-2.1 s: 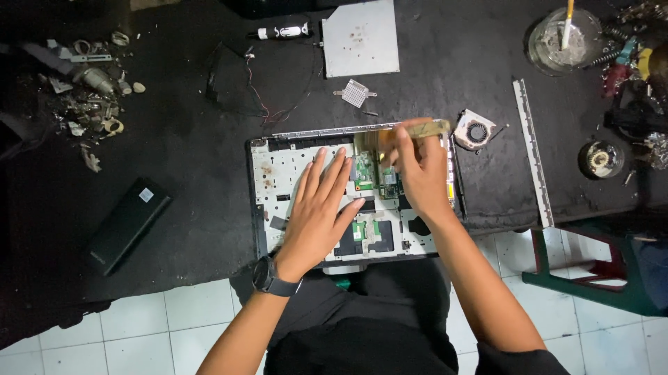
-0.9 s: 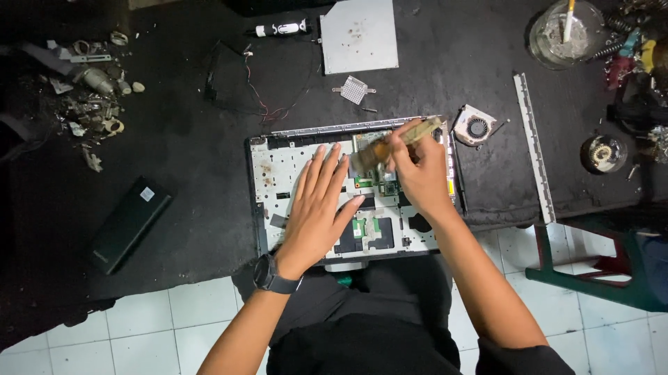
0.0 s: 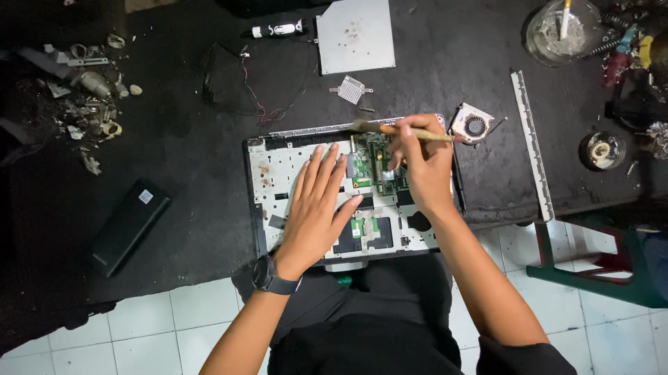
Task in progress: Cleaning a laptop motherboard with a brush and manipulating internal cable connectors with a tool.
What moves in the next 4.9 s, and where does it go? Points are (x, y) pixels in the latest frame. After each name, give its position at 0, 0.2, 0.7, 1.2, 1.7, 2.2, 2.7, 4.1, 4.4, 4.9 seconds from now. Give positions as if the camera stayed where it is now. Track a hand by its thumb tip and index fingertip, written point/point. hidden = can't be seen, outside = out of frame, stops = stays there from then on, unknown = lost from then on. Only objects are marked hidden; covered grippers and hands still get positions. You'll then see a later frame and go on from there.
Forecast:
wooden-handled paintbrush: (404, 131) (406, 133) (400, 130) (402, 128) (398, 137) (402, 125) (396, 136) (396, 146) (399, 133) (398, 134)
right hand: (404, 124)/(397, 123) (407, 130)/(405, 125) (403, 129)/(394, 123) (399, 128)/(395, 122) (397, 132)/(389, 131) (401, 126)/(395, 119) (395, 134)/(387, 131) (394, 137)/(385, 141) (398, 131)/(390, 129) (396, 130)/(389, 131)

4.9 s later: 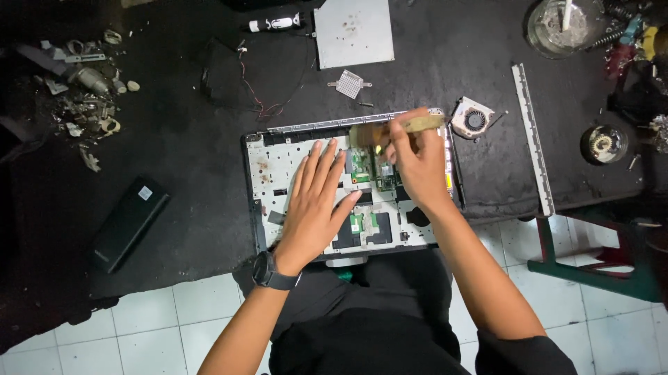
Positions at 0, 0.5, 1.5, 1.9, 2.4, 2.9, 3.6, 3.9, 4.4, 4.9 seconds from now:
wooden-handled paintbrush: (398, 128) (397, 132) (398, 139) (399, 127) (396, 130) (417, 116) (411, 136) stops
right hand: (396, 125)/(388, 125) (395, 128)/(386, 131) (396, 133)/(385, 140) (396, 121)/(387, 126) (396, 122)/(389, 127) (416, 118)/(403, 111) (365, 145)/(367, 134) (365, 147)/(364, 137) stops

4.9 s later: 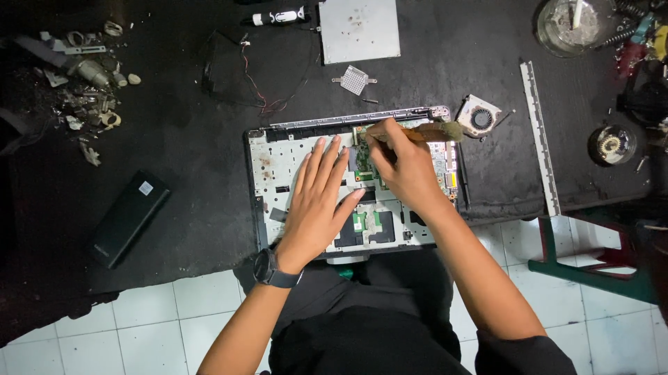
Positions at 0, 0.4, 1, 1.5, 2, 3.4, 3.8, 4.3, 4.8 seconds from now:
wooden-handled paintbrush: (415, 133) (422, 133) (538, 197) (564, 193) (533, 161) (525, 144) stops
left hand: (366, 192)/(350, 151) (367, 192)/(350, 151) (365, 193)/(349, 152) (368, 193)/(354, 153) (366, 191)/(353, 153) (366, 193)/(350, 173) (366, 192)/(351, 171) (364, 191)/(359, 164) (363, 192)/(351, 154)
right hand: (370, 148)/(367, 139) (375, 139)/(375, 130) (477, 214)/(498, 209) (522, 207)/(518, 196) (513, 190)/(506, 173) (471, 182)/(481, 187) (465, 185)/(477, 183) (470, 174)/(485, 178) (427, 167)/(435, 164)

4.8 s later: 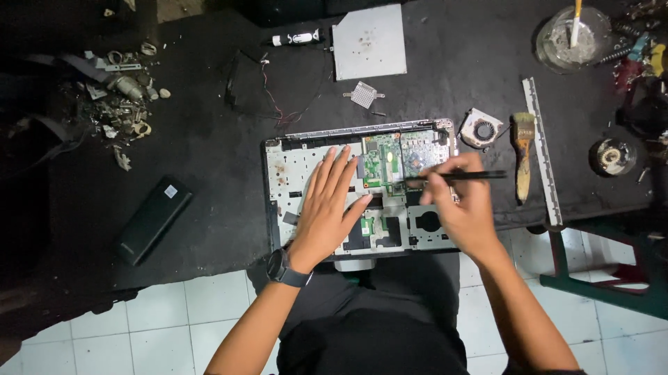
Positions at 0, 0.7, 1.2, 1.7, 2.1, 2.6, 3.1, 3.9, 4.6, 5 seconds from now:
black tweezers: (455, 176) (403, 144) (403, 144) (404, 145) stops
right hand: (431, 175)/(438, 173) (384, 149)/(387, 148) (384, 148)/(387, 149) (382, 149)/(387, 149) (385, 147)/(387, 147) (384, 149)/(387, 150) (383, 152)/(386, 153) stops

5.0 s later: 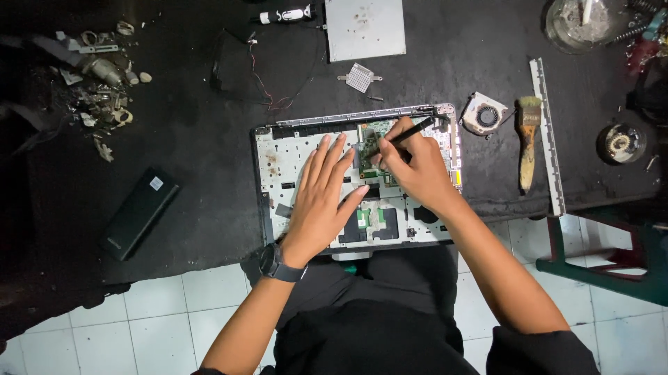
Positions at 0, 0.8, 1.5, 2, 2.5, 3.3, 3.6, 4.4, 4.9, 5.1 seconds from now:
left hand: (369, 189)/(356, 154) (369, 188)/(356, 153) (368, 188)/(355, 153) (369, 189)/(356, 154) (370, 188)/(355, 153) (370, 189)/(355, 161) (368, 188)/(355, 162) (370, 189)/(355, 161) (369, 190)/(355, 169) (369, 190)/(354, 172)

